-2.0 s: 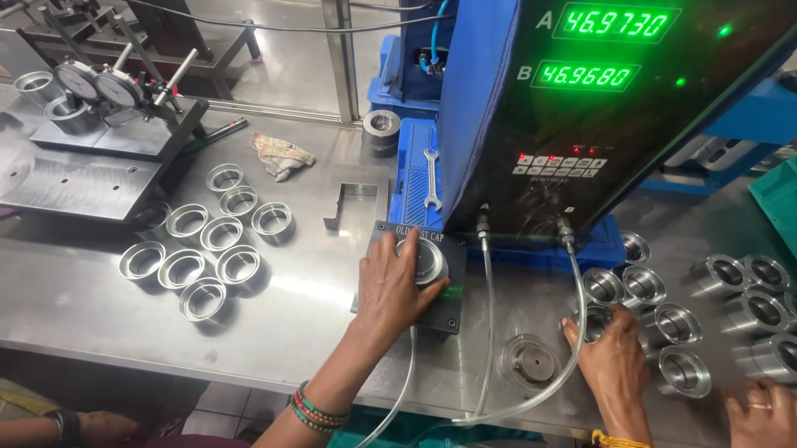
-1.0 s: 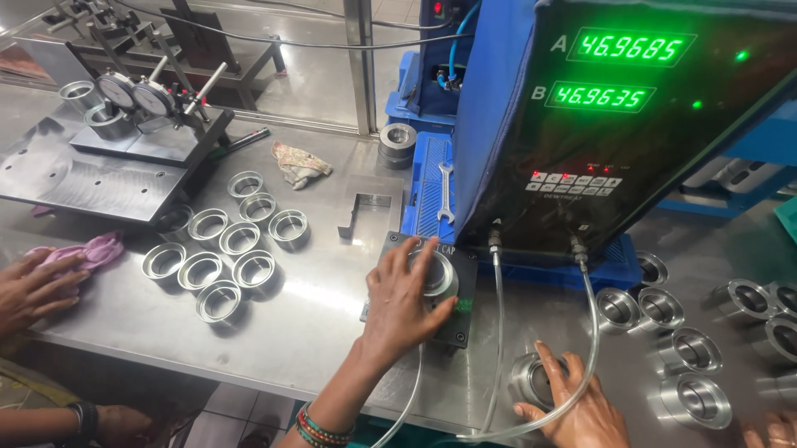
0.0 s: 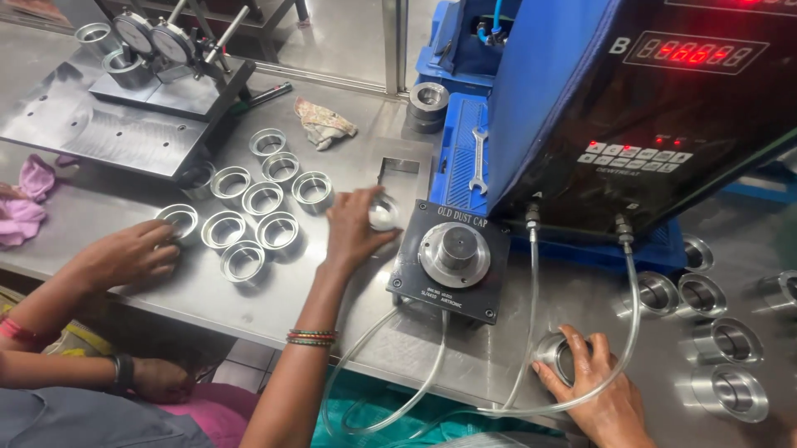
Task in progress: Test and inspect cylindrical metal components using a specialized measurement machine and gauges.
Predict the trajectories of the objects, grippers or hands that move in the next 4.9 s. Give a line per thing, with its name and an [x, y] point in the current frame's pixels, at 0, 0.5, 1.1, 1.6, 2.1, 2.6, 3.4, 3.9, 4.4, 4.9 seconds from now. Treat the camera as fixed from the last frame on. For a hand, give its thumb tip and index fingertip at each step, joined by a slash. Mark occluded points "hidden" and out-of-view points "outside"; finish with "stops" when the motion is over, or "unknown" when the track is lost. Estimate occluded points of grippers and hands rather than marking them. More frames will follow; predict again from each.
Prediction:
flanged steel cup: [380, 214] [391, 194] [355, 224] [275, 247] [253, 279] [251, 273] stops
flanged steel cup: [559, 358] [556, 362] [556, 354] [676, 347] [452, 242] [451, 246] [464, 245] [462, 245] [463, 243] [434, 209]
flanged steel cup: hidden hidden hidden hidden hidden hidden [620, 351] [556, 353] [587, 354] [525, 264]
left hand: [398, 231]/[381, 187] [390, 214]/[399, 206] [376, 227]/[369, 234] [314, 252]/[293, 250] [306, 280]/[311, 250] [343, 258]/[348, 241] [469, 276]/[468, 206] [490, 275]/[455, 198] [481, 274]/[450, 205] [459, 243]/[431, 179]
right hand: [536, 369]/[562, 328] [533, 374]/[562, 332] [539, 367]/[565, 332] [638, 335]/[678, 329] [429, 262]/[452, 211] [601, 250]/[631, 231] [594, 353]/[625, 332] [534, 363]/[577, 327] [573, 350]/[615, 327] [497, 280]/[527, 234]

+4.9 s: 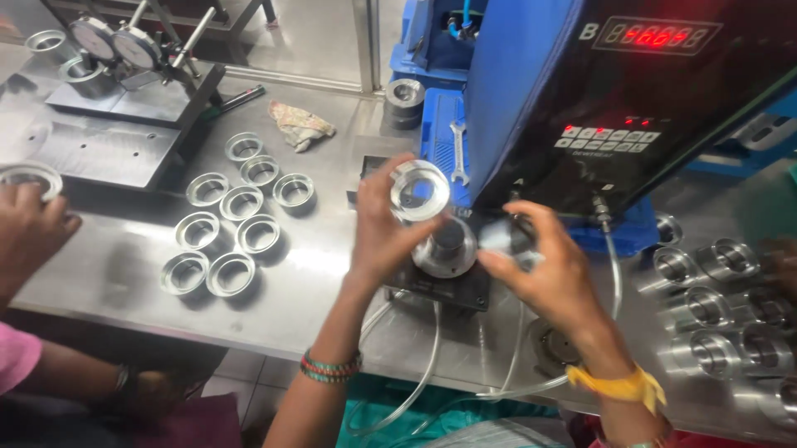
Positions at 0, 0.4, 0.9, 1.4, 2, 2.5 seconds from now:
flanged steel cup: [418, 192] [352, 206] [366, 191] [374, 171] [315, 229] [295, 230]
flanged steel cup: [511, 241] [433, 230] stops
flanged steel cup: hidden hidden hidden hidden [658, 387] [664, 370]
left hand: [445, 225]/[413, 163] [373, 220]/[342, 181] [379, 212]/[374, 192] [372, 195]/[380, 186] [349, 238]/[337, 218] [347, 222]/[349, 196]
right hand: [485, 258]/[512, 210] [407, 244]/[431, 198] [461, 267]/[478, 224] [552, 287]/[560, 262] [643, 387]/[692, 367] [631, 373]/[674, 351]

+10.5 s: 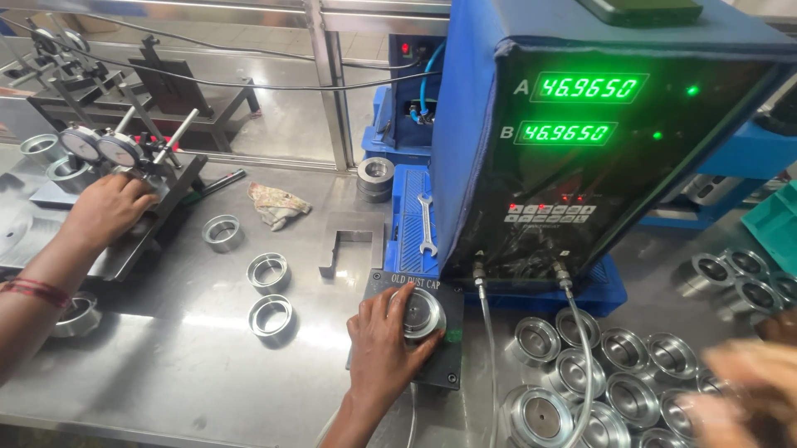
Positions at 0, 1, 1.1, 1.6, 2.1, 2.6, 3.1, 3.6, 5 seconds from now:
right hand: [657, 405]/[695, 317] [508, 421]/[533, 374] [511, 418]/[536, 372] [506, 421]/[530, 375] [508, 417]/[532, 370] [505, 420]/[528, 371] [507, 419]/[529, 373] [521, 444]/[537, 378] [514, 434]/[536, 367]

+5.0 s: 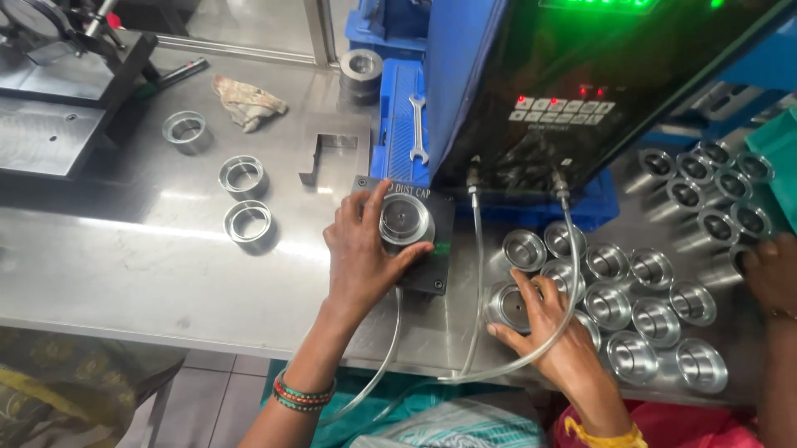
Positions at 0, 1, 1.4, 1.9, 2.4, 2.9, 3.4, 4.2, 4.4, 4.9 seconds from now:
flanged steel cup: [402, 220] [409, 211] [340, 150] [338, 186] [328, 160] [299, 196] [252, 189] [241, 184] stops
flanged steel cup: [513, 307] [538, 287] [658, 300] [490, 237] [387, 224] [399, 212] [399, 212] [399, 212] [406, 214] [406, 212]
flanged steel cup: hidden hidden hidden hidden hidden [560, 318] [567, 332] [516, 295] stops
left hand: [429, 247]/[385, 179] [429, 243]/[402, 168] [371, 183]/[320, 117] [345, 211]/[331, 178] [320, 182]/[330, 172] [322, 207]/[296, 198] [275, 206]/[263, 174] [372, 208]/[355, 189] [419, 227]/[379, 179] [421, 242]/[396, 169]
right hand: [495, 327]/[521, 268] [507, 307]/[538, 259] [626, 299]/[655, 286] [446, 265]/[472, 201] [353, 247]/[380, 186] [589, 262]/[604, 241] [546, 348]/[587, 308] [493, 314]/[516, 269] [498, 323]/[522, 265] [492, 295]/[538, 270]

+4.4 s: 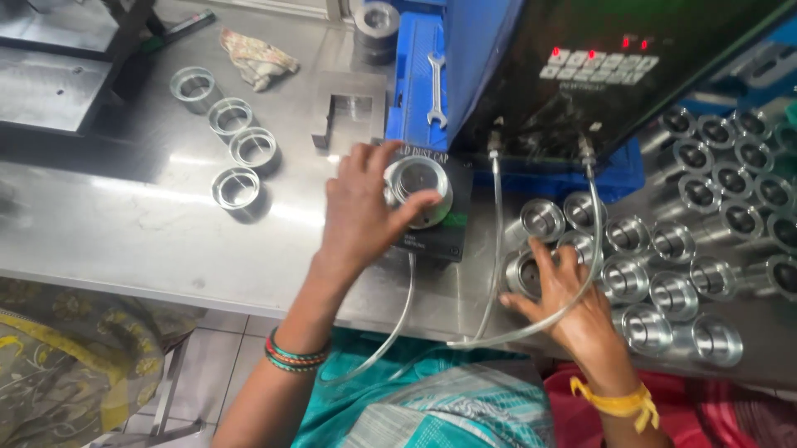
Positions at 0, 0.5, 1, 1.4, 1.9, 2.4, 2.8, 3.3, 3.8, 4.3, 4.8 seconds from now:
flanged steel cup: [417, 184] [418, 182] [420, 181] [314, 141] [338, 137] [343, 136] [280, 180] [263, 178] stops
flanged steel cup: [529, 274] [523, 272] [626, 249] [403, 182] [411, 182] [411, 182] [411, 182] [411, 182] [414, 182] [414, 179] [395, 132]
flanged steel cup: [645, 330] [645, 330] hidden hidden hidden [643, 330] [577, 315] [523, 278] [520, 273] [548, 267] [517, 218]
left hand: [435, 196]/[396, 143] [435, 212]/[414, 133] [429, 220]/[421, 131] [336, 168]/[300, 108] [334, 160]/[338, 145] [352, 165]/[344, 159] [302, 184]/[298, 158] [324, 182]/[324, 159] [438, 207]/[397, 147] [435, 207]/[403, 136] [411, 176]/[387, 81]
right hand: [506, 298]/[534, 241] [501, 270]/[549, 247] [591, 247]/[630, 214] [375, 205]/[395, 146] [500, 253]/[519, 212] [638, 316]/[655, 306] [551, 318]/[592, 290] [512, 301]/[523, 251] [493, 287]/[532, 246] [514, 279]/[555, 246] [493, 232]/[534, 172]

